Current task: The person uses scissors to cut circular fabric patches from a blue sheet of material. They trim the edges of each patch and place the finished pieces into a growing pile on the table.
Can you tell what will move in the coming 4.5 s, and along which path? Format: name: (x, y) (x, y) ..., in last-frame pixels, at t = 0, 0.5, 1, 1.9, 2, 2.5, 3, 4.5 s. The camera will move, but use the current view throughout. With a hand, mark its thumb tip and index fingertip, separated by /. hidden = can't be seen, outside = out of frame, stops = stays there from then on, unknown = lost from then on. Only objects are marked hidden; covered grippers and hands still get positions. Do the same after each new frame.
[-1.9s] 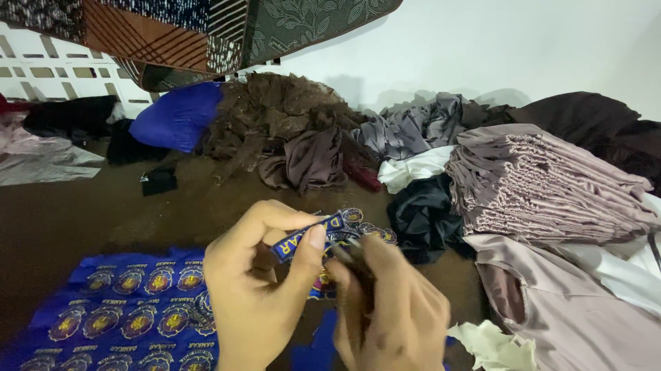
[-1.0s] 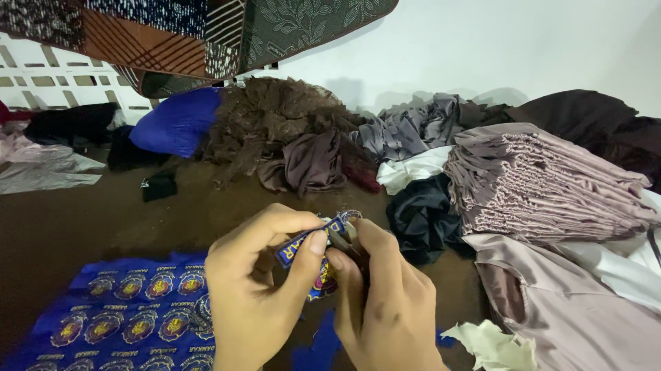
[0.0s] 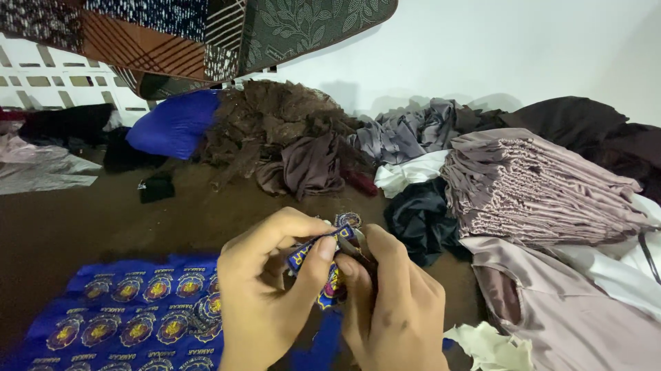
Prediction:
embroidered DAMKAR patch: (327, 268) (325, 273) (326, 268) (331, 272) (335, 270) (346, 231) (345, 233) (337, 265)
left hand: (327, 237)/(331, 238) (331, 237)/(341, 236) (330, 234)/(337, 231) (334, 235)/(346, 237) (334, 237)/(350, 236) (340, 236)/(344, 217) (336, 236)/(340, 225) (335, 239)/(345, 235)
right hand: (351, 256)/(367, 231) (355, 258)/(360, 245) (347, 255)/(357, 234) (354, 261)/(357, 244) (359, 261)/(360, 249) (355, 250)/(380, 231) (361, 249)/(372, 245) (360, 249)/(365, 250)

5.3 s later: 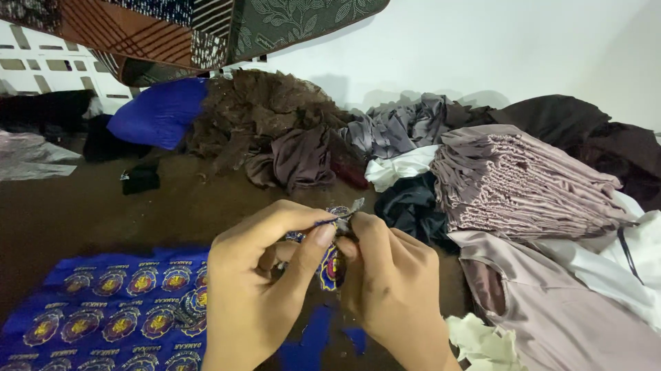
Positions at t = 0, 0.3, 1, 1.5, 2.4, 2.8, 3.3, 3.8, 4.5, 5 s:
small thread snips: (345, 229) (351, 227) (349, 225) (355, 226) (355, 228) (348, 228) (349, 223) (361, 217) hidden hidden
embroidered DAMKAR patch: (330, 254) (334, 252) (332, 236) (329, 235) (335, 242) (327, 242) (329, 243) (332, 242) (324, 238) (224, 281)
left hand: (327, 227)/(338, 222) (325, 221)/(337, 219) (326, 220)/(337, 211) (314, 215)/(329, 205) (329, 218)/(339, 212) (325, 216)/(335, 209) (325, 217)/(335, 210) (325, 214)/(333, 212) (331, 219)/(332, 217) (240, 267)/(239, 268)
right hand: (347, 238)/(356, 236) (357, 238)/(357, 238) (345, 233)/(350, 223) (343, 240)/(363, 218) (352, 235)/(362, 220) (342, 236)/(353, 222) (346, 231)/(350, 225) (365, 227)/(365, 228) (486, 176)/(484, 184) unknown

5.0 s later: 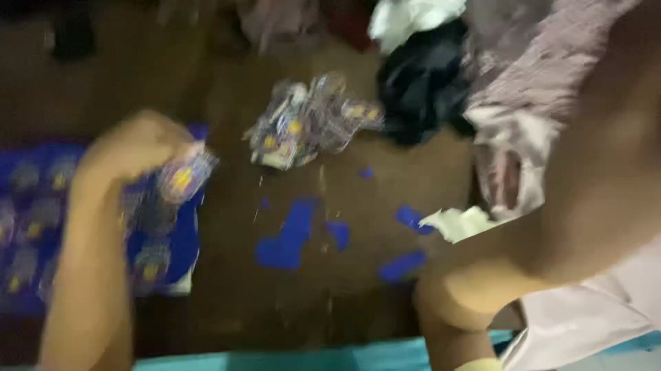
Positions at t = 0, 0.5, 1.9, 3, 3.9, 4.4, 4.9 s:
small thread snips: hidden (373, 113) (340, 205) (348, 210) (362, 196) (322, 211) (348, 207)
embroidered DAMKAR patch: (185, 174) (160, 208) stops
embroidered DAMKAR patch: hidden hidden (300, 192) (306, 198) (315, 193) (310, 189) (313, 195)
left hand: (202, 157)/(204, 157) (265, 168)/(283, 154) (300, 199)/(285, 204) (309, 206)/(303, 200) (308, 210)/(312, 203) (302, 207)/(304, 201) (298, 204)/(287, 186)

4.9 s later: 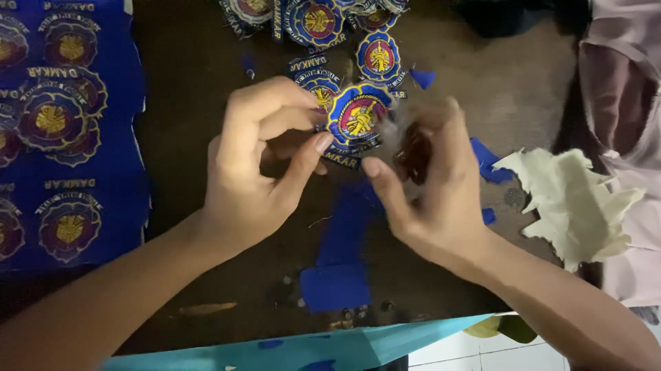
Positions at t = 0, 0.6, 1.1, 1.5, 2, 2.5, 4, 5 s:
small thread snips: (407, 146) (428, 156) (422, 164) (418, 165) (376, 149) (377, 148) (378, 151) (387, 146)
embroidered DAMKAR patch: (356, 123) (365, 150) (360, 155) (359, 150) (350, 110) (359, 119) (352, 118) (345, 111)
left hand: (324, 139)/(304, 100) (335, 142)/(342, 143) (321, 140)/(334, 156) (332, 143)/(337, 132) (312, 123)/(314, 116) (322, 140)/(322, 128) (334, 151)/(325, 120) (331, 151)/(327, 128)
right hand: (375, 156)/(399, 128) (379, 149)/(365, 142) (375, 150)/(379, 153) (376, 149)/(387, 139) (369, 164)/(393, 145) (371, 161)/(391, 142) (371, 164)/(395, 153) (375, 156)/(406, 148)

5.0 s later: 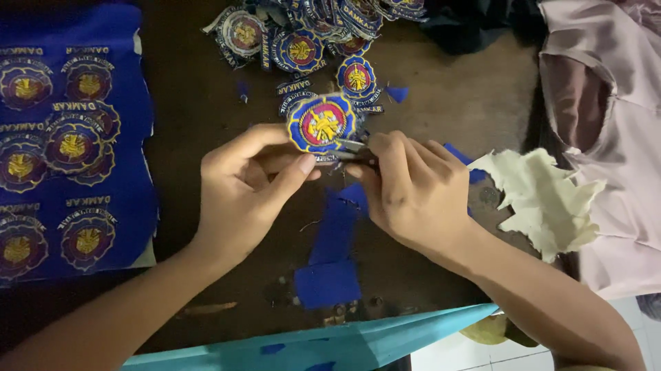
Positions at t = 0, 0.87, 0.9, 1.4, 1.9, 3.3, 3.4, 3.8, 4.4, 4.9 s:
small thread snips: (362, 155) (356, 160) (355, 159) (354, 162) (351, 169) (353, 167) (353, 167) (354, 169) stops
embroidered DAMKAR patch: (322, 127) (320, 131) (319, 130) (322, 134) (325, 146) (322, 142) (322, 143) (323, 146) (328, 150) (326, 153)
left hand: (312, 161)/(308, 142) (311, 167)/(307, 149) (311, 166)/(307, 149) (312, 170)/(309, 152) (311, 169)/(311, 153) (314, 171)/(314, 159) (313, 172)/(311, 160) (316, 174)/(316, 158) (320, 178)/(314, 172) (315, 178)/(314, 171)
right hand: (351, 164)/(379, 156) (348, 167)/(373, 158) (348, 167)/(372, 157) (347, 171)/(373, 163) (343, 177)/(374, 171) (345, 174)/(371, 165) (345, 175)/(370, 165) (344, 177)/(372, 165) (348, 180)/(376, 170) (345, 186)/(377, 178)

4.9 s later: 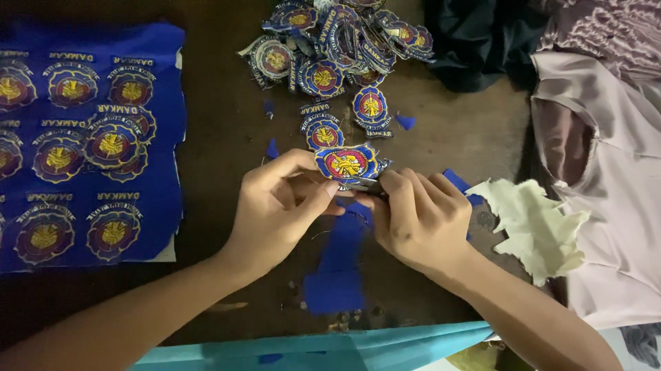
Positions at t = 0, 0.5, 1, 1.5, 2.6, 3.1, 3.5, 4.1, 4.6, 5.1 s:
small thread snips: (370, 185) (368, 187) (369, 188) (367, 190) (408, 187) (407, 190) (438, 178) (374, 189) (372, 184) (388, 172)
embroidered DAMKAR patch: (346, 166) (346, 166) (346, 167) (347, 165) (349, 163) (345, 196) (346, 192) (328, 181) (329, 183) (331, 189)
left hand: (335, 187)/(334, 181) (336, 187)/(334, 177) (336, 186)/(334, 178) (340, 193)/(336, 186) (337, 186)/(335, 179) (351, 196)/(355, 188) (345, 192)/(350, 182) (328, 177)/(329, 175) (331, 179)/(330, 171) (337, 184)/(338, 170)
right hand: (361, 196)/(389, 192) (360, 194)/(387, 190) (359, 198)/(388, 189) (362, 195)/(383, 193) (382, 182)/(396, 166) (362, 193)/(367, 182) (393, 166)/(399, 174) (373, 175)/(374, 196) (377, 171)/(374, 200) (378, 171)/(380, 189)

